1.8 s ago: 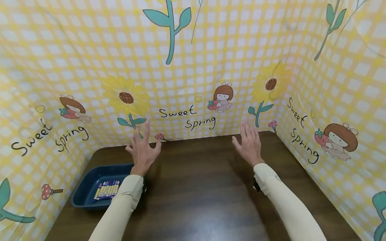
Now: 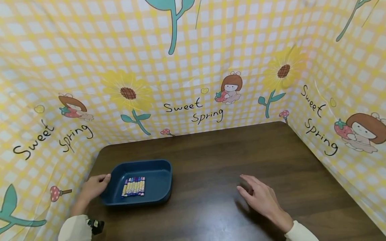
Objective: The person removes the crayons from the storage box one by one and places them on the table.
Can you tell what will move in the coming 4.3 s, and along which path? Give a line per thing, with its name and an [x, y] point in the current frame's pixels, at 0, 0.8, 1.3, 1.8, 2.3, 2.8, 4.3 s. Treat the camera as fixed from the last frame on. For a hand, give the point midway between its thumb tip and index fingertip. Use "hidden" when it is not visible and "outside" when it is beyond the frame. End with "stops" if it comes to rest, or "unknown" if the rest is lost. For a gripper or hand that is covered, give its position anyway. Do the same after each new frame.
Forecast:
dark blue plastic storage box: [137, 183] [181, 186] [194, 185] stops
white crayon with yellow wrapper: [143, 186] [143, 186] [143, 186] [143, 186] [143, 186] [183, 188] [188, 190]
left hand: [105, 173] [147, 178] [157, 179] [157, 181] stops
right hand: [231, 181] [230, 181] [232, 172] [209, 163] [187, 174] [186, 182] [188, 186]

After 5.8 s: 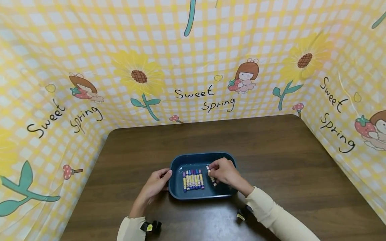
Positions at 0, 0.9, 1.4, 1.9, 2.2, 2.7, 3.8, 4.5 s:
white crayon with yellow wrapper: [212, 175] [231, 166] [246, 168] [262, 163] [270, 161] [275, 163] [275, 171] [275, 175]
right hand: [202, 171] [221, 161] [236, 161] [253, 157] [261, 155] [265, 157] [266, 166] [266, 169]

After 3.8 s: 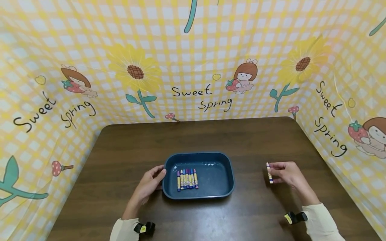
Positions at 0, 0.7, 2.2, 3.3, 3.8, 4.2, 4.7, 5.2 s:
right hand: [260, 167] [261, 170] [263, 174] [264, 174] [262, 165] [249, 159] [226, 155] [205, 158]

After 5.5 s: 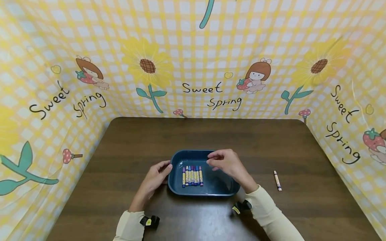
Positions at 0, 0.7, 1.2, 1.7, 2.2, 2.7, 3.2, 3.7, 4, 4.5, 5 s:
pink crayon with yellow wrapper: [201, 176] [201, 176] [201, 176] [200, 176] [201, 176] [201, 176] [201, 177] [201, 177] [202, 176] [204, 174] [214, 166]
right hand: [201, 159] [195, 168] [195, 171] [193, 173] [193, 174] [194, 175] [193, 176] [193, 175] [195, 175] [196, 172] [206, 164]

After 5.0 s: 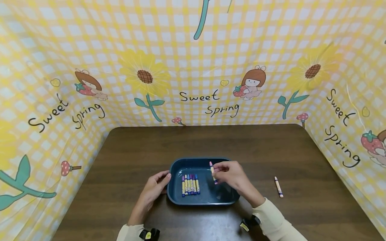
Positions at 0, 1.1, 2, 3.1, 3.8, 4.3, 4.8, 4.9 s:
pink crayon with yellow wrapper: [213, 173] [259, 166] [272, 178] [270, 184] [269, 185] stops
right hand: [205, 171] [252, 164] [265, 176] [263, 183] [261, 186] [261, 181] [261, 170] [258, 169]

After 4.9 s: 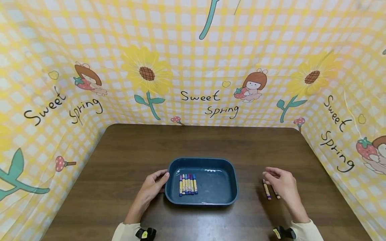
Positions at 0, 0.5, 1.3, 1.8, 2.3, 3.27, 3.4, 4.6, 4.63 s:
right hand: [257, 170] [242, 161] [210, 162] [191, 167] [189, 170] [190, 181] [189, 182] stops

